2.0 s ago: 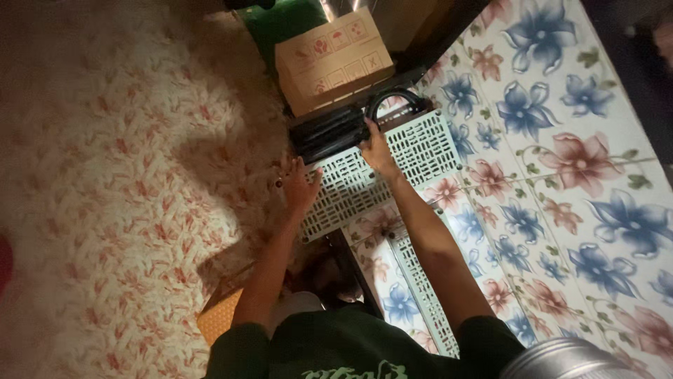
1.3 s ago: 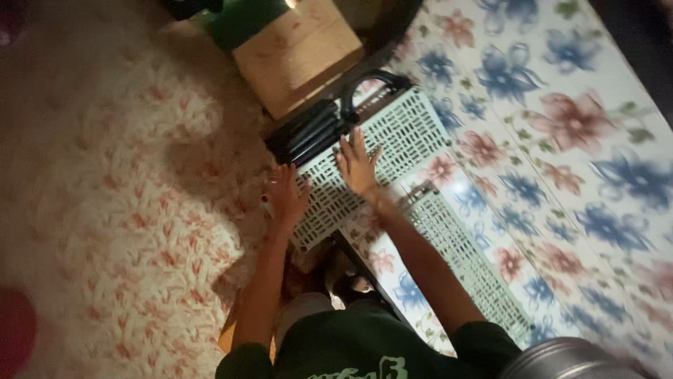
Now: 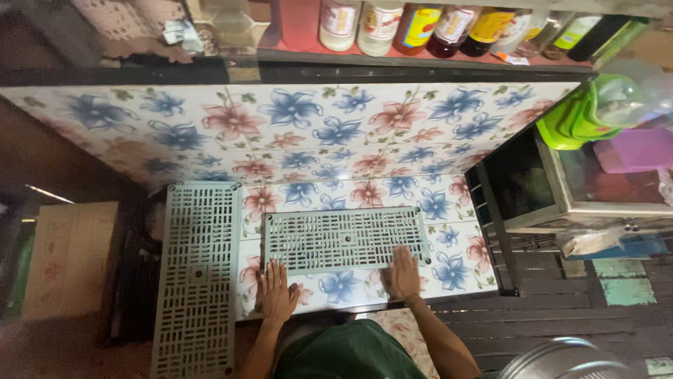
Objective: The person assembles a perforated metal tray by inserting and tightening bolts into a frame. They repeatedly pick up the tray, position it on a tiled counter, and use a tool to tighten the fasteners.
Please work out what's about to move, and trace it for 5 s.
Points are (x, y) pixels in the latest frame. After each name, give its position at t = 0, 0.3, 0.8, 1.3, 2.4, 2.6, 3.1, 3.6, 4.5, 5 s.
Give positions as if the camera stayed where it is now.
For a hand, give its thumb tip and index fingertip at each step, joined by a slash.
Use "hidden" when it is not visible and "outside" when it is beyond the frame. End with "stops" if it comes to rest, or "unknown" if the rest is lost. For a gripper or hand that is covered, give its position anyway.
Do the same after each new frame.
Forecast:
pale green perforated tray: (346, 239) (346, 239) (346, 239) (346, 239) (346, 239) (346, 239) (345, 234) (349, 226) (261, 254) (206, 281)
left hand: (302, 282)/(280, 260) (305, 279)/(282, 256) (302, 247)/(279, 226) (304, 223)/(279, 205) (338, 251)/(329, 230) (303, 241)/(292, 219) (288, 229)/(262, 222) (285, 223)/(265, 216) (194, 346)/(181, 345) outside
right hand: (387, 259)/(394, 239) (403, 254)/(414, 235) (404, 230)/(414, 213) (398, 207)/(410, 194) (348, 247)/(349, 229) (387, 231)/(393, 217) (416, 220)/(420, 219) (433, 213)/(431, 214) (293, 177)/(298, 180) (187, 196)/(200, 192)

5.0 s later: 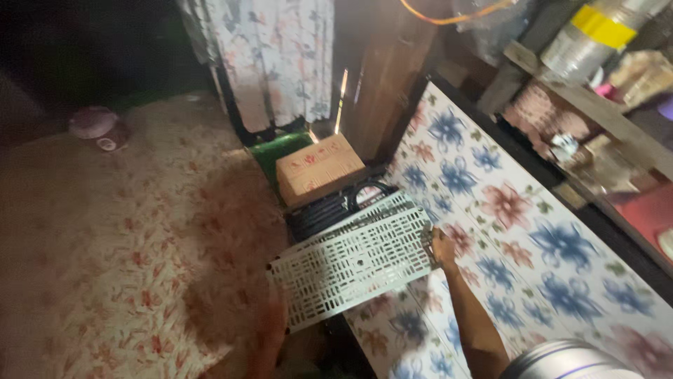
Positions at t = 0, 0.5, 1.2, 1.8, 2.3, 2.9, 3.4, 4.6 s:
pale green perforated tray: (357, 263) (351, 233) (359, 240) stops
left hand: (289, 290)/(275, 282) (294, 269)/(277, 260) (327, 276)/(304, 255) (393, 309)/(391, 280) (404, 363)/(405, 331) (406, 369)/(410, 336) (477, 364)/(485, 332) (468, 341)/(472, 303)
right hand: (434, 219)/(433, 224) (410, 185)/(408, 189) (366, 235)/(371, 223) (377, 299)/(388, 277) (405, 349)/(413, 334) outside outside outside/(548, 377)

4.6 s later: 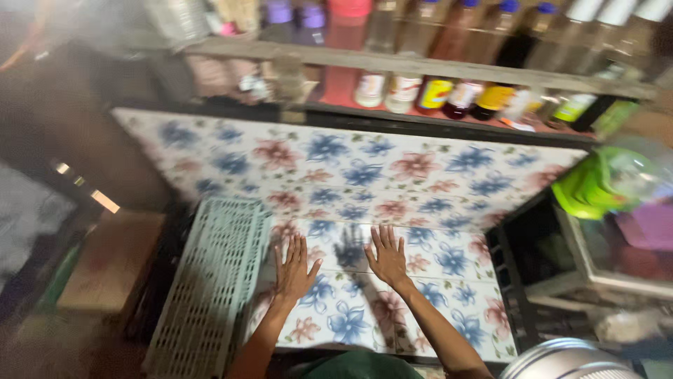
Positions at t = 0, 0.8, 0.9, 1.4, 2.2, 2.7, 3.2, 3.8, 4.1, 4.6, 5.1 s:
pale green perforated tray: (208, 286) (208, 286) (208, 286) (208, 286) (202, 274) (193, 272) (196, 266) (276, 253) (305, 250) (358, 257) (364, 262)
left hand: (320, 261)/(300, 236) (215, 319)/(186, 316) (215, 323)/(186, 319) (204, 335)/(177, 334) (178, 350)/(152, 370) (158, 353)/(125, 375) (143, 352)/(121, 361) (192, 282)/(175, 275) (227, 261)/(212, 252) (291, 251)/(277, 240) (307, 253)/(291, 241)
right hand: (366, 248)/(375, 227) (199, 312)/(183, 298) (202, 318)/(189, 308) (221, 271)/(203, 266) (218, 209)/(223, 193) (223, 205)/(237, 201) (241, 204)/(250, 198) (349, 239)/(361, 233) (378, 245)/(396, 239) (431, 266)/(449, 268) (432, 273)/(447, 273)

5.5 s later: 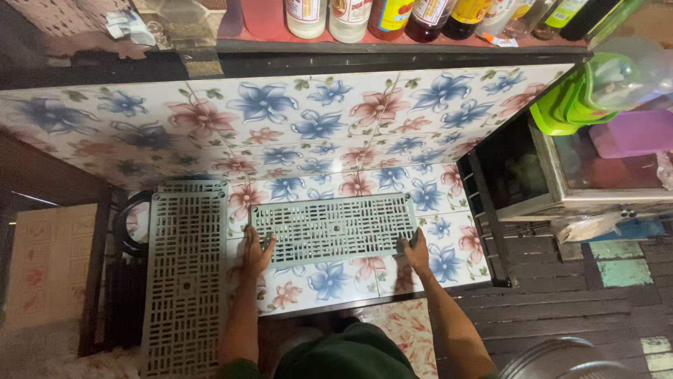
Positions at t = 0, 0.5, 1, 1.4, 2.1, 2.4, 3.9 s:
left hand: (277, 234)/(250, 222) (279, 236)/(251, 221) (305, 258)/(280, 239) (338, 281)/(323, 249) (295, 272)/(275, 247) (292, 253)/(270, 230) (263, 270)/(235, 254)
right hand: (400, 235)/(413, 221) (399, 234)/(410, 221) (396, 239)/(412, 221) (341, 258)/(347, 236) (393, 247)/(402, 229) (393, 229)/(402, 212) (245, 261)/(245, 242)

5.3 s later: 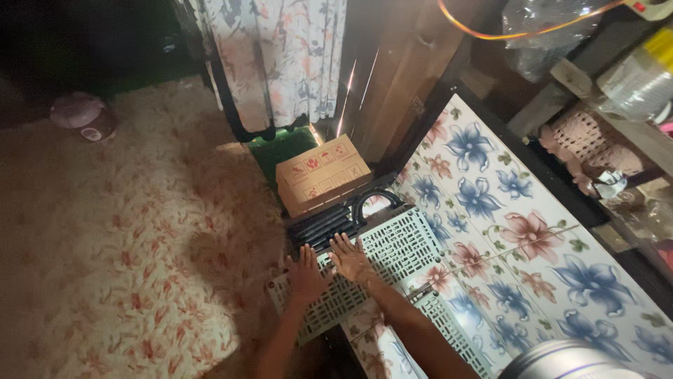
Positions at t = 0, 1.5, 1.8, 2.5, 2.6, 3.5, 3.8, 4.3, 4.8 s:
short black tube: (327, 243) (330, 240) (359, 257) (433, 367) (435, 371) outside outside outside outside
left hand: (333, 272)/(310, 249) (319, 248)/(308, 246) (340, 266)/(333, 258) (419, 362)/(415, 339) (422, 364)/(417, 338) outside outside outside outside
right hand: (331, 256)/(334, 240) (346, 217)/(348, 212) (389, 245)/(391, 240) outside outside outside outside outside outside

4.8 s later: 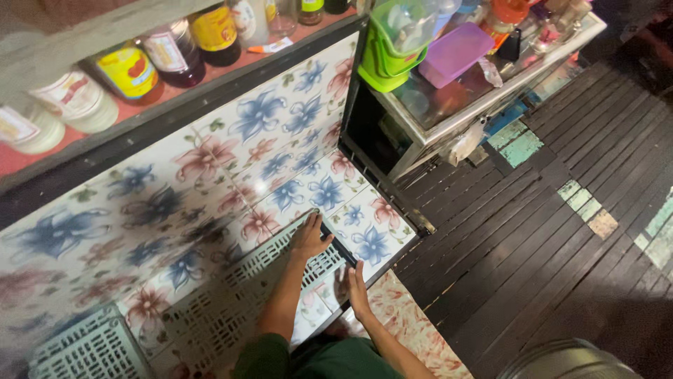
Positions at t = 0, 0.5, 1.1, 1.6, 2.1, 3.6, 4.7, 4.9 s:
short black tube: (339, 245) (336, 242) (338, 231) (332, 219) (319, 204) stops
left hand: (333, 236)/(321, 214) (332, 230)/(320, 208) (328, 211)/(322, 206) (324, 206)/(319, 206) (323, 205)/(319, 202) (323, 209)/(318, 209) stops
right hand: (351, 266)/(361, 256) (349, 259)/(356, 252) (346, 251)/(355, 239) (331, 242)/(343, 221) (318, 213)/(316, 195) (312, 199)/(317, 192) (312, 201)/(316, 189) (311, 200)/(320, 193)

